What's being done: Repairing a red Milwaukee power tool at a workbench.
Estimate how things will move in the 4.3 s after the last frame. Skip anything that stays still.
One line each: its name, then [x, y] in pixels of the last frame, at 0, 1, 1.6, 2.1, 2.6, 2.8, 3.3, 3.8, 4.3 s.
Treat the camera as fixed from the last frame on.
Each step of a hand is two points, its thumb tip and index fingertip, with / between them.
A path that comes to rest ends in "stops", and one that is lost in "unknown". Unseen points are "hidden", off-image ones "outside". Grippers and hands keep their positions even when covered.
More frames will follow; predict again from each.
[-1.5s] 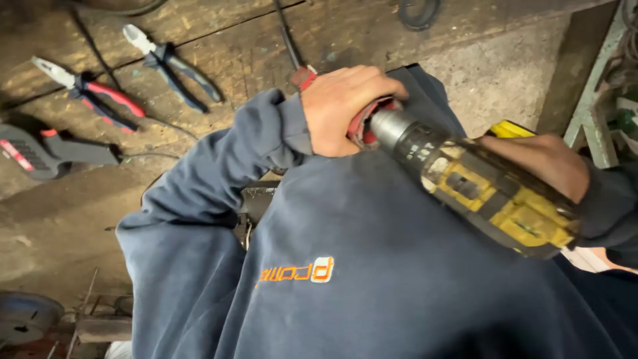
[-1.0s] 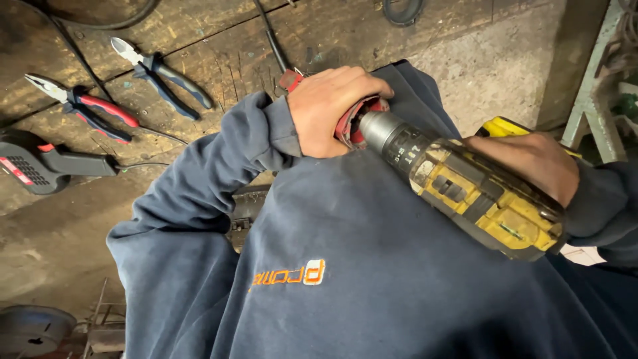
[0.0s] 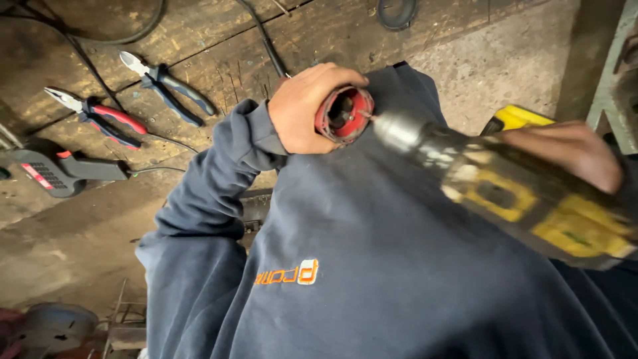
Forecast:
red power tool motor housing: [344, 114] [346, 103] [348, 97] [328, 95] [336, 95] [336, 95] [335, 95] [336, 108] [334, 106]
yellow and black cordless drill: [518, 194] [553, 5] outside stops
left hand: [341, 138]/[361, 80] [356, 128]/[345, 66] [365, 119]/[334, 40] [354, 119]/[329, 28] [353, 120]/[335, 32] [352, 120]/[337, 34] [354, 123]/[339, 33] [347, 133]/[336, 59] [345, 130]/[340, 58]
right hand: [525, 157]/[492, 141] outside [407, 96]/[415, 78] [339, 104]/[330, 92] [350, 98]/[344, 82] [352, 101]/[333, 90] [348, 89]/[334, 85] [395, 108]/[383, 99] [361, 117]/[368, 103]

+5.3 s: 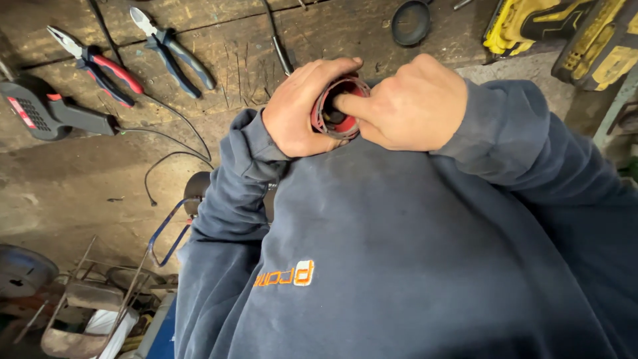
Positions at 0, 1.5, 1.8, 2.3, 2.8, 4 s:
red power tool motor housing: [337, 109] [380, 100] [385, 94] [337, 85] [390, 70] [370, 82]
left hand: [343, 136]/[356, 60] [384, 138]/[388, 53] [387, 131]/[378, 42] [385, 79]/[385, 49] [385, 105]/[373, 18] [378, 114]/[370, 31]
right hand: [361, 120]/[350, 106] [414, 125]/[394, 112] [408, 91]/[402, 82] [425, 39]/[382, 50] [388, 80]/[376, 69] [406, 94]/[409, 78]

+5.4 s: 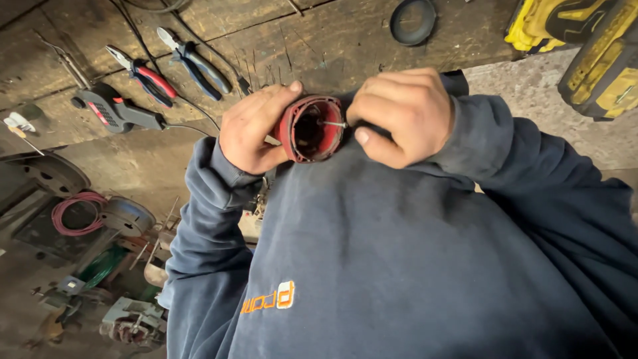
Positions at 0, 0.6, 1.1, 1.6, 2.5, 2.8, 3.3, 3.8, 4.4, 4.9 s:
long silver screw: [333, 124] [333, 111] [332, 112] [332, 112] [339, 108] [333, 111] [332, 112] [334, 112] [325, 127] [322, 130]
left hand: [308, 145]/[296, 85] [311, 140]/[294, 73] [313, 144]/[297, 71] [313, 146]/[296, 70] [317, 149]/[296, 67] [316, 151]/[294, 68] [317, 150]/[292, 68] [316, 149]/[293, 69] [313, 152]/[275, 81] [318, 179]/[276, 71]
right hand: [357, 133]/[354, 114] [344, 115]/[353, 103] [339, 116]/[362, 99] [356, 115]/[347, 107] [346, 118]/[360, 92] [347, 115]/[351, 99] [354, 113]/[352, 100] [353, 115]/[356, 99] [339, 135]/[344, 116] [357, 127]/[345, 139]

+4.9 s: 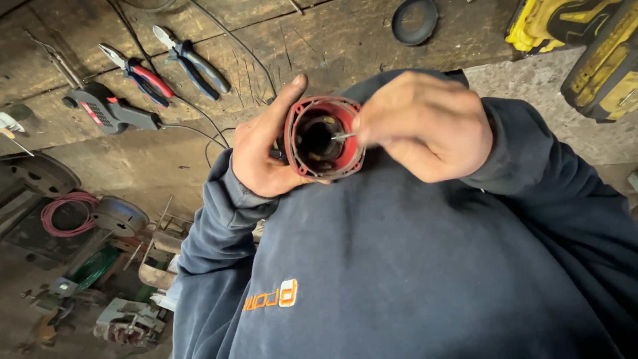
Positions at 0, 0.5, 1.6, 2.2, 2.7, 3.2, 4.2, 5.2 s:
red power tool motor housing: [324, 138] [327, 132] [331, 137] [334, 140] [334, 140] [332, 157] [288, 171] [304, 150]
long silver screw: [345, 136] [353, 130] [355, 135] [358, 138] [370, 130] [422, 103] hidden hidden
left hand: [335, 183]/[300, 76] [334, 180]/[299, 74] [335, 181]/[308, 79] [336, 182]/[313, 82] [336, 185]/[314, 84] [330, 184]/[318, 103] [299, 210]/[263, 122] [302, 172]/[331, 120]
right hand: [379, 132]/[369, 144] [362, 136]/[374, 111] [373, 133]/[377, 119] [381, 133]/[383, 122] [376, 143]/[397, 113] [436, 114]/[447, 96] [338, 3]/outside [323, 139]/[314, 133]

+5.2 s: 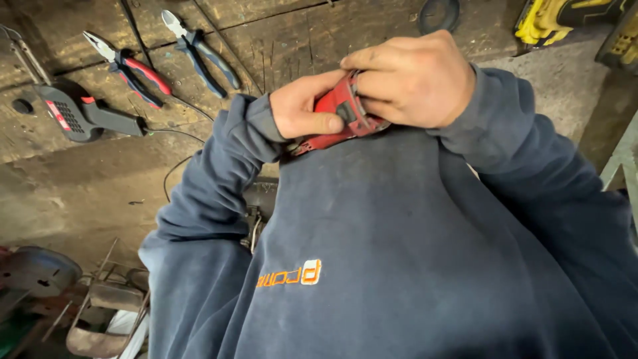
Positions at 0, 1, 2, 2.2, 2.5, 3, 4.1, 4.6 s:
red power tool motor housing: [344, 110] [367, 73] [394, 77] [398, 77] [402, 74] [379, 77] [389, 73] [389, 73]
left hand: [343, 130]/[366, 87] [389, 79]/[359, 55] [405, 106]/[394, 71] [400, 118]/[376, 67] [402, 110]/[381, 59] [374, 114]/[370, 65] [389, 109]/[379, 65] [389, 107]/[380, 65]
right hand: [366, 96]/[361, 87] [391, 71]/[385, 54] [403, 69]/[410, 62] [408, 71]/[401, 58] [408, 62]/[408, 52] [418, 53]/[422, 36] [417, 51]/[412, 34] [407, 54]/[408, 47]

